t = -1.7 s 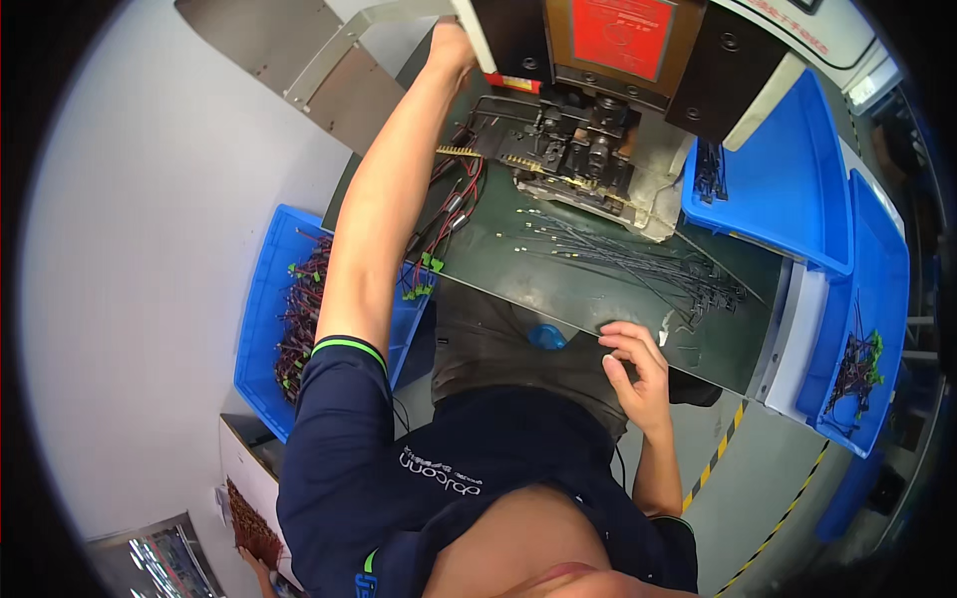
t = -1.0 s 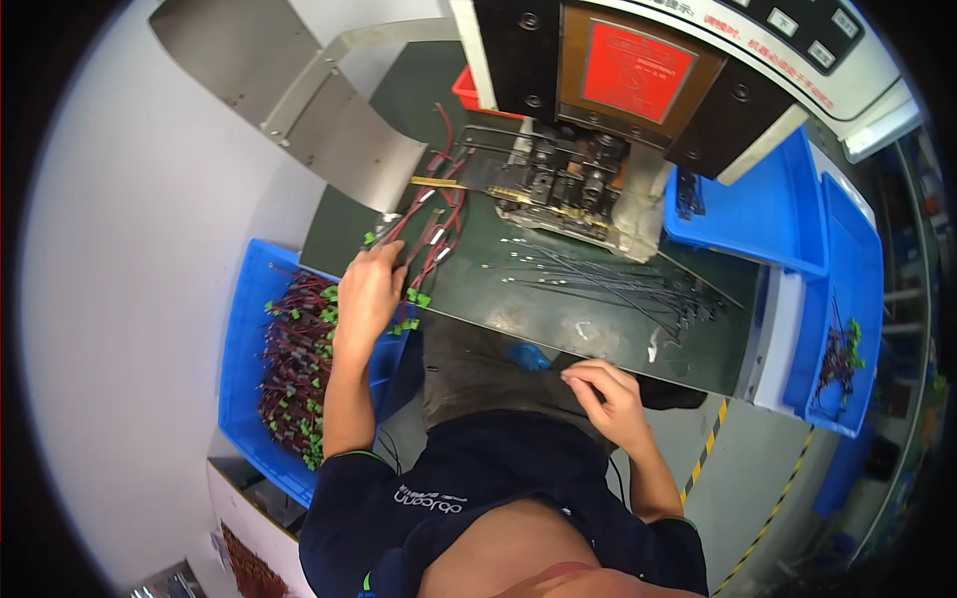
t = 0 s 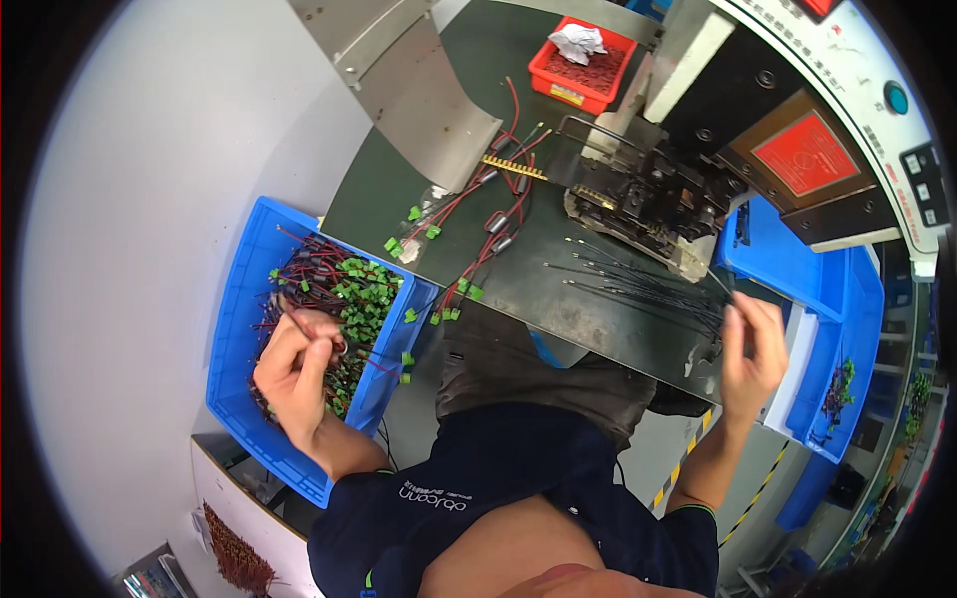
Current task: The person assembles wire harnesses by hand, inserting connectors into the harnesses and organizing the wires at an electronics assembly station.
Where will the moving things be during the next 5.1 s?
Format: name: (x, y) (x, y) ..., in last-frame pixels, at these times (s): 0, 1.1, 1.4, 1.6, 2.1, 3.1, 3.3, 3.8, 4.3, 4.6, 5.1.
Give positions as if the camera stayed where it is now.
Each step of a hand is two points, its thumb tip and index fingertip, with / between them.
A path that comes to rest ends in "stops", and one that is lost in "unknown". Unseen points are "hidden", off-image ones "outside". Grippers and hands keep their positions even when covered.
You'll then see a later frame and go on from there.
red-black wire harness with green connectors: (341, 348) (566, 342) (570, 328) (578, 326) (578, 320) (567, 308) (585, 310) (580, 309) (588, 342) stops
thin black lead wire: (724, 290) (572, 333) (576, 326) (582, 318) (582, 318) (582, 317) (597, 315) (611, 316) (625, 317) (588, 332) (582, 333)
left hand: (324, 335)/(325, 334) (565, 295)/(573, 282) (557, 282)/(561, 276) (555, 287)/(553, 273) (562, 299)/(571, 284) (560, 283)/(563, 291) (566, 282)/(570, 297) (566, 303)/(568, 296) (555, 306)/(561, 296) (562, 317)/(568, 304) (564, 318)/(571, 306)
right hand: (730, 307)/(737, 293) (568, 341)/(578, 334) (569, 343)/(573, 336) (585, 330)/(593, 324) (581, 337)/(580, 327) (579, 329)/(578, 322) (594, 327)/(595, 322) (589, 321)/(591, 318) (620, 327)/(627, 324) (592, 343)/(599, 333) (589, 344)/(598, 333)

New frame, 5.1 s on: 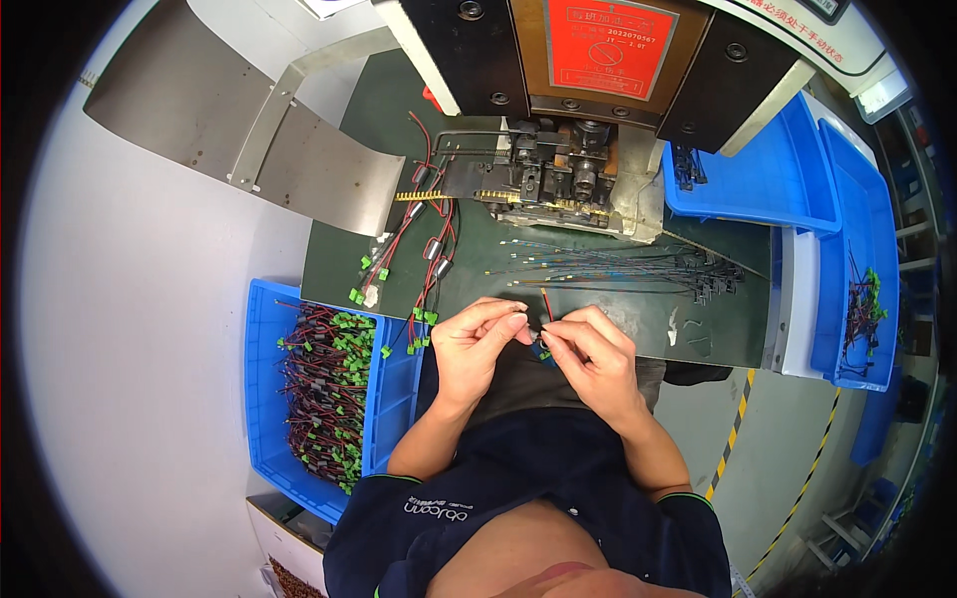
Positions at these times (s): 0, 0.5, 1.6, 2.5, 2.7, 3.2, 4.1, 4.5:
red-black wire harness with green connectors: (538, 338) (538, 330) (543, 333) (543, 327) (543, 327) (536, 327) (512, 351) (564, 304)
thin black lead wire: (538, 330) (541, 322) (539, 312) (552, 311) (552, 311) (546, 321) (527, 354) (574, 304)
left hand: (517, 320)/(520, 307) (531, 326)/(529, 319) (528, 313)/(528, 309) (534, 315)/(541, 305) (534, 315)/(543, 307) (534, 319)/(531, 275) (514, 324)/(487, 320) (459, 262)/(451, 254)
right hand: (551, 339)/(554, 326) (545, 332)/(550, 320) (540, 322)/(529, 333) (547, 324)/(538, 342) (547, 325)/(538, 342) (545, 326)/(541, 333) (541, 358)/(543, 361) (586, 230)/(569, 242)

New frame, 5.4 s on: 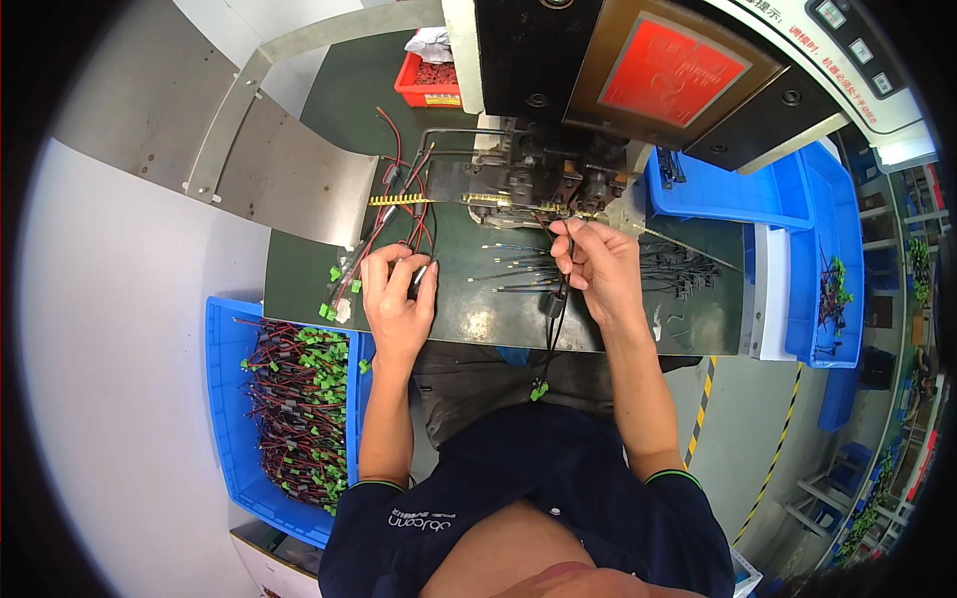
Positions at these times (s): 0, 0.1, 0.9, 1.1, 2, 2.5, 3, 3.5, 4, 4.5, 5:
red-black wire harness with green connectors: (555, 305) (555, 305) (870, 288) (836, 296) hidden hidden hidden hidden hidden hidden hidden
red-black wire harness with green connectors: (419, 275) (419, 275) (408, 266) (399, 285) (411, 377) (503, 329) (514, 330) (506, 333) (508, 334) (535, 341) (534, 340)
thin black lead wire: hidden hidden hidden hidden hidden (527, 303) (523, 306) (516, 322) (520, 329) (542, 328) (541, 319)
left hand: (431, 266)/(426, 261) (432, 267)/(424, 259) (412, 275)/(412, 262) (410, 287)/(403, 280) (356, 343)/(346, 324) (495, 295)/(494, 284) (482, 295)/(477, 280) (481, 304)/(483, 290) (482, 304)/(480, 284) (529, 332)/(525, 330) (521, 327)/(521, 321)
right hand: (572, 221)/(554, 229) (573, 221)/(555, 229) (872, 286)/(875, 273) (773, 291)/(779, 271) (650, 318)/(652, 317) (555, 345)/(553, 345) (550, 344)/(550, 342) (544, 353)/(544, 347) (545, 354)/(545, 347) (541, 339)/(545, 331) (543, 325)/(535, 327)

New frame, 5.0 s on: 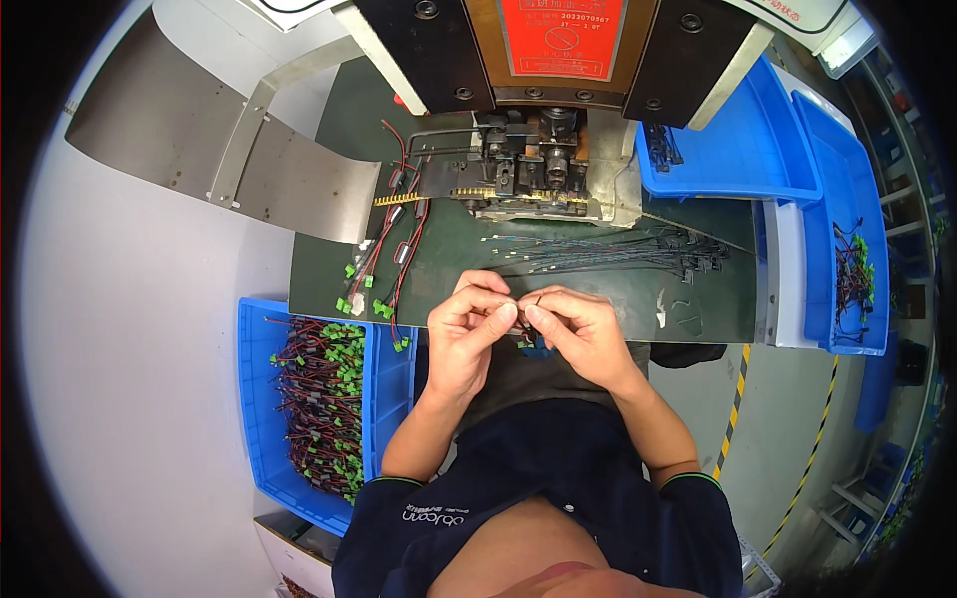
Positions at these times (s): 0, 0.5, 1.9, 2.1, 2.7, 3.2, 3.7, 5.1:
red-black wire harness with green connectors: (525, 326) (530, 324) (556, 323) (554, 303) (551, 290) (556, 303) (921, 319) hidden
thin black lead wire: (532, 305) (539, 309) (564, 311) (562, 301) (560, 290) (569, 303) (926, 321) hidden
red-black wire harness with green connectors: (401, 253) (401, 253) (401, 253) (401, 253) (389, 263) (380, 266) (381, 272) (336, 338)
left hand: (512, 314)/(511, 307) (518, 318)/(526, 306) (413, 258)/(404, 237) (413, 268)/(404, 243) (403, 264)/(398, 246) (398, 261)/(395, 251) (354, 247)/(349, 228) (338, 312)/(335, 305)
right hand: (534, 311)/(528, 314) (535, 324)/(527, 328) (556, 266)/(542, 280) (561, 226)/(545, 233) (560, 206)/(546, 212) (575, 228)/(559, 235) unknown

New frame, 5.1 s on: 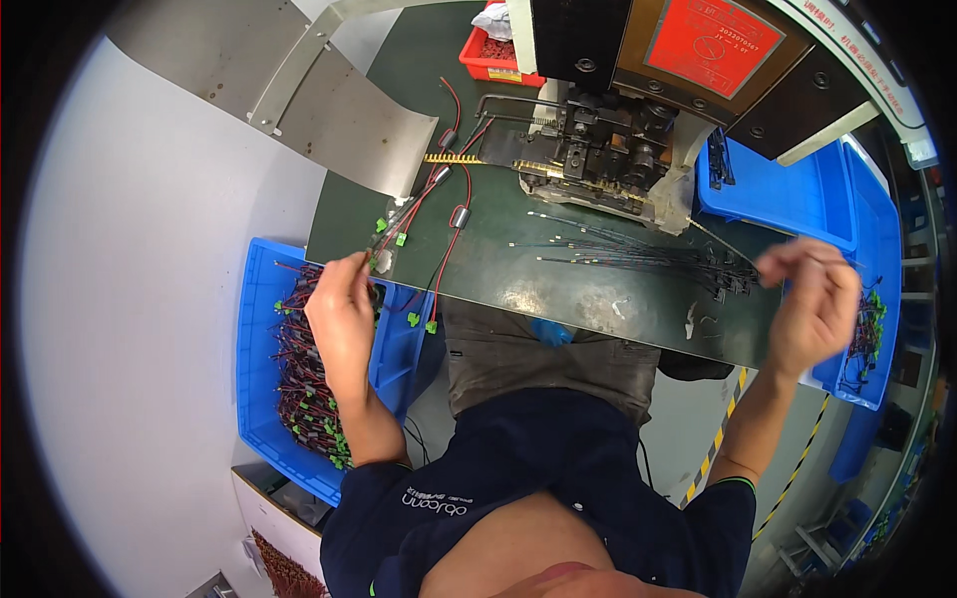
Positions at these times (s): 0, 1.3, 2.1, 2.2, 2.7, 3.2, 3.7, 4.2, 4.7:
red-black wire harness with green connectors: (369, 292) (555, 301) (567, 299) (567, 300) (566, 298) (559, 312) (558, 317) (549, 314) (548, 310)
thin black lead wire: (752, 266) (575, 273) (558, 259) (553, 257) (557, 255) (558, 270) (551, 286) (550, 279) (561, 276)
left hand: (367, 264)/(365, 256) (540, 259)/(539, 253) (544, 278)/(542, 271) (537, 276)/(541, 269) (540, 278)/(541, 267) (525, 268)/(526, 257) (533, 277)/(533, 267) (540, 291)/(534, 289) (545, 306)/(541, 298)
right hand: (810, 266)/(811, 257) (579, 292)/(576, 287) (571, 273)/(558, 275) (565, 273)/(554, 274) (568, 269)/(556, 272) (564, 285)/(563, 273) (557, 291)/(557, 278) (553, 296)/(553, 289) (553, 292)/(541, 285)

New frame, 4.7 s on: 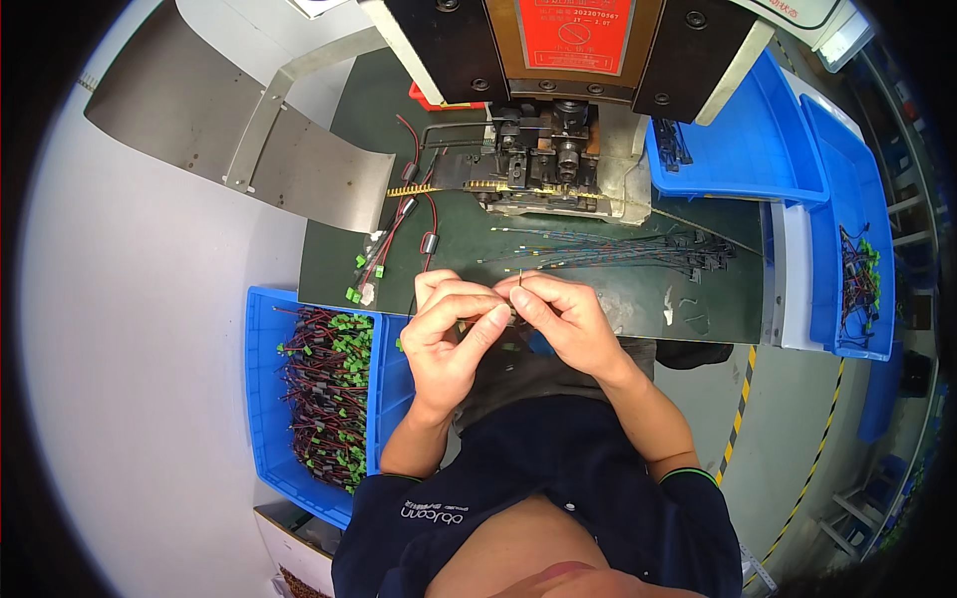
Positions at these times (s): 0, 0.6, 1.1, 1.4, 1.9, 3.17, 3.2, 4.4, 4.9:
red-black wire harness with green connectors: (513, 318) (516, 320) (531, 327) (532, 327) (536, 328) (541, 314) stops
thin black lead wire: (520, 284) (522, 294) (534, 293) (534, 293) (536, 302) (562, 279) (564, 277) (557, 285) (566, 279)
left hand: (508, 315)/(503, 308) (504, 299)/(505, 293) (511, 303)/(515, 288) (512, 304)/(516, 289) (522, 304)/(530, 288) (529, 300)/(528, 287) (530, 306)/(525, 291) (535, 293)/(542, 281) (534, 291)/(538, 280)
right hand: (514, 301)/(504, 296) (514, 311)/(511, 320) (526, 308)/(522, 324) (527, 309)/(523, 322) (529, 314)/(527, 320) (546, 291)/(534, 301) (549, 288)/(535, 295) (544, 297)/(547, 314) (547, 291)/(546, 310)

